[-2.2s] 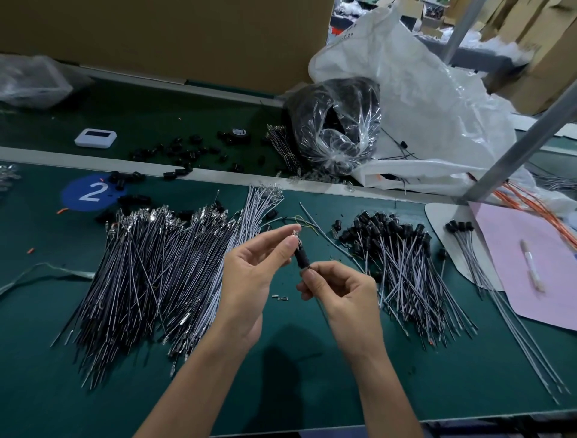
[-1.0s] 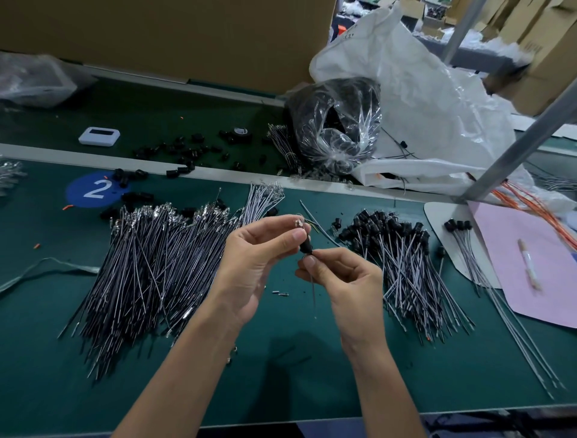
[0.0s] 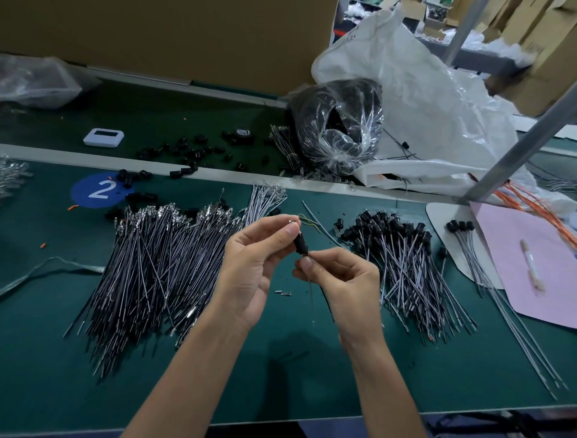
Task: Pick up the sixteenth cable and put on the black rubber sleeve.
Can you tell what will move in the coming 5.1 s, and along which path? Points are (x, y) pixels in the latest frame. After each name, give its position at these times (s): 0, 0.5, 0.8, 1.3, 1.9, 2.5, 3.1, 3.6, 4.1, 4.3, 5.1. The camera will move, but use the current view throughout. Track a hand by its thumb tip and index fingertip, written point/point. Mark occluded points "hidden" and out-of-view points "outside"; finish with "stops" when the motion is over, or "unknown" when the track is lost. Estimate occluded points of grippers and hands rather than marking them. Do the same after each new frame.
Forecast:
two-wire cable with black rubber sleeve: (304, 252) (305, 254) (302, 252) (303, 254) (300, 242) (291, 230) (257, 289) (252, 279) (268, 249) (272, 253) (274, 260)
small clear bulb: hidden hidden hidden hidden hidden hidden hidden (296, 170) (268, 236) (279, 243) (282, 255)
left hand: (297, 231)/(300, 222) (303, 238)/(304, 232) (299, 237)/(292, 241) (307, 238)/(304, 231) (305, 249)/(307, 225) (298, 236)/(297, 219) (262, 253)/(258, 244) (258, 247)/(257, 238) (271, 259)/(271, 240) (275, 262)/(277, 245) (274, 265)/(279, 252)
right hand: (300, 262)/(304, 257) (305, 260)/(303, 257) (300, 256)/(299, 253) (301, 255)/(296, 252) (297, 253)/(294, 254) (282, 259)/(279, 262) (322, 184)/(308, 171) (305, 172)/(300, 173) (276, 236)/(268, 234) (281, 243)/(279, 239) (280, 259)/(283, 255)

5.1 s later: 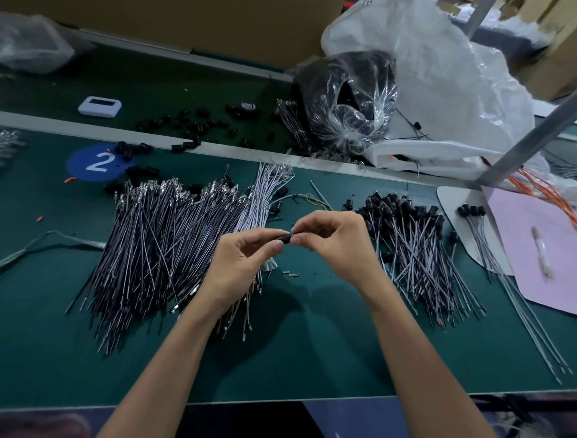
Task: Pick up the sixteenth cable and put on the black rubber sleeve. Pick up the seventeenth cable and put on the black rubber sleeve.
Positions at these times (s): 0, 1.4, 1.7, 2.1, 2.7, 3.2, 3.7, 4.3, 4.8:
two-wire cable with black rubber sleeve: (283, 240) (312, 255) (435, 226) hidden hidden hidden hidden hidden hidden
grey and black two-wire cable: hidden hidden hidden hidden (273, 226) (336, 214) (297, 219) (317, 227) (319, 230)
left hand: (283, 245)/(288, 232) (269, 223)/(275, 205) (225, 222)/(225, 211) (211, 230)/(206, 216) (181, 226)/(173, 221) (189, 224)/(185, 226) (285, 230)/(291, 224) (309, 249)/(324, 250) (314, 239)/(320, 231)
right hand: (289, 240)/(293, 235) (348, 242)/(346, 234) (447, 210)/(439, 200) (283, 249)/(279, 247) (289, 207)/(290, 207) (351, 185)/(345, 183) (301, 205)/(297, 202) (322, 192)/(316, 195) (322, 190)/(319, 193)

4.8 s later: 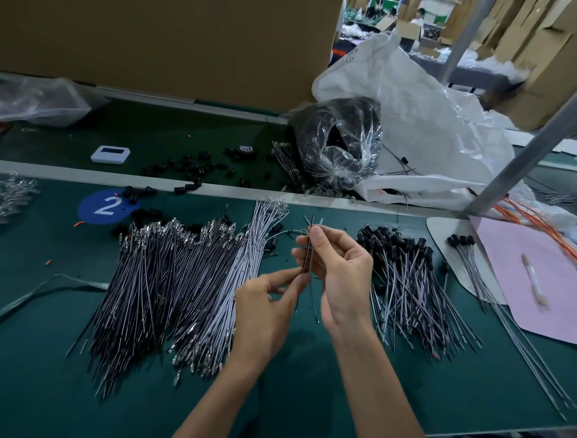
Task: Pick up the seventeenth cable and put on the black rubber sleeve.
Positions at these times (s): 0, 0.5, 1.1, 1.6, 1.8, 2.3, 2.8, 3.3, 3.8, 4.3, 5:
grey and black two-wire cable: (310, 267) (322, 272) (353, 267) (338, 264) (337, 262) (342, 256) (328, 242) (314, 257) (312, 266) (309, 273) (313, 289)
black rubber sleeve: hidden hidden hidden hidden hidden (310, 181) (287, 228) (293, 241) (306, 261) (284, 252) (300, 261)
left hand: (306, 275)/(311, 268) (322, 282)/(330, 281) (322, 255)/(325, 258) (278, 184)/(283, 180) (286, 181)/(284, 183) (315, 187)/(316, 177) (285, 228)/(291, 212) (285, 242)/(291, 232) (304, 263)/(309, 250) (276, 249)/(280, 239) (292, 256)/(290, 243)
right hand: (311, 230)/(308, 232) (319, 234)/(315, 236) (352, 241)/(350, 239) (334, 266)/(331, 266) (333, 267)/(332, 267) (339, 259)/(336, 260) (328, 246)/(329, 246) (318, 256)/(317, 258) (309, 262)/(314, 263) (312, 270)/(313, 273) (301, 271)/(311, 258)

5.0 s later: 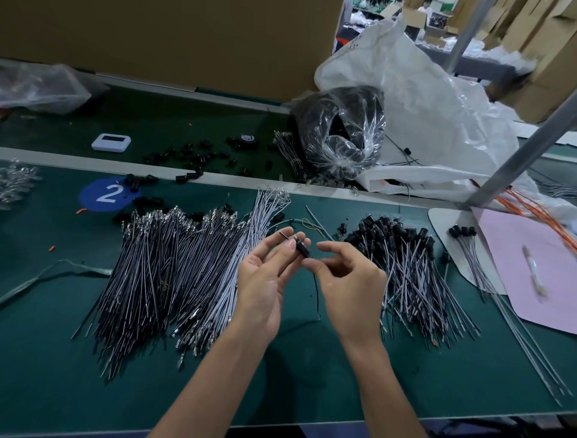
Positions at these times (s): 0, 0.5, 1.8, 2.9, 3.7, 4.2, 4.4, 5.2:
grey and black two-wire cable: (315, 276) (312, 286) (301, 239) (310, 279) (309, 286) (311, 291) (309, 291) (303, 290)
black rubber sleeve: (302, 248) (301, 257) (352, 234) (306, 238) (300, 247) stops
left hand: (294, 243)/(292, 230) (298, 246)/(303, 241) (265, 241)/(267, 237) (309, 243)/(309, 226) (289, 230)/(300, 224) (293, 232)/(305, 225) (294, 229)/(307, 223) (292, 232)/(306, 229)
right hand: (302, 258)/(313, 246) (299, 268)/(304, 250) (349, 234)/(350, 229) (301, 255)/(298, 254) (305, 260)/(296, 258) (308, 255)/(295, 258) (307, 253)/(294, 257) (301, 259)/(289, 259)

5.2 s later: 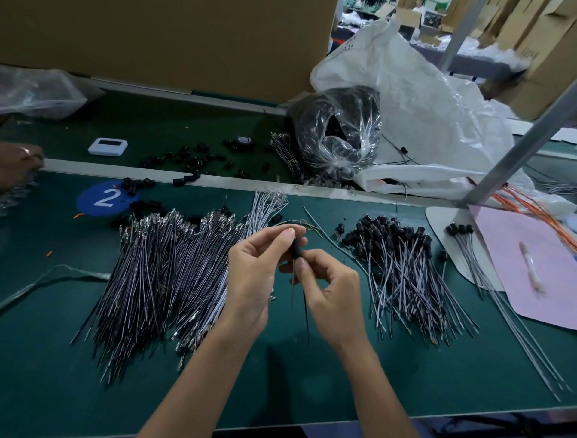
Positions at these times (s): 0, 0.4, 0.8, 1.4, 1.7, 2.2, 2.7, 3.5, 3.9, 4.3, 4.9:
grey and black two-wire cable: (301, 291) (308, 290) (305, 294) (300, 295) (305, 276) (275, 306) (270, 304) (260, 308) (262, 300) stops
small clear bulb: hidden hidden hidden hidden hidden hidden (300, 184) (295, 244) (299, 246) (300, 249) hidden
left hand: (290, 233)/(304, 230) (293, 239)/(300, 232) (308, 259)/(313, 243) (308, 255)/(311, 239) (308, 255)/(315, 251) (292, 266)/(290, 260) (287, 260)/(288, 249) (292, 264)/(292, 248) (288, 257)/(286, 245) (287, 259)/(288, 247) (282, 253)/(285, 244)
right hand: (299, 260)/(287, 260) (300, 259)/(288, 255) (300, 261)/(293, 265) (298, 273)/(290, 280) (302, 277)/(293, 283) (319, 191)/(306, 184) (297, 181)/(296, 184) (303, 242)/(297, 237) (307, 244)/(297, 241) (305, 245)/(297, 244) (293, 245)/(287, 243)

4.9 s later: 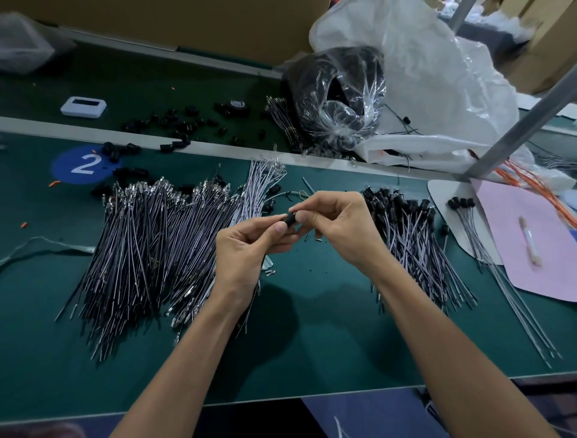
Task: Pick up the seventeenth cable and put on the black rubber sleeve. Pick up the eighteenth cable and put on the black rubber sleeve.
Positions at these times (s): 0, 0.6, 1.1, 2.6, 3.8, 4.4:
grey and black two-wire cable: (261, 275) (423, 243) hidden hidden hidden hidden
black rubber sleeve: (289, 219) (426, 202) hidden hidden hidden hidden
grey and black two-wire cable: hidden hidden hidden (263, 226) (301, 228) (324, 232)
left hand: (285, 224)/(288, 215) (215, 214)/(218, 206) (209, 229)/(193, 220) (257, 199)/(256, 194) (292, 206)/(292, 204) (246, 136)/(241, 128)
right hand: (296, 216)/(291, 214) (433, 192)/(429, 185) (243, 234)/(254, 254) (278, 225)/(278, 225) (308, 241)/(309, 241) (325, 240)/(327, 241)

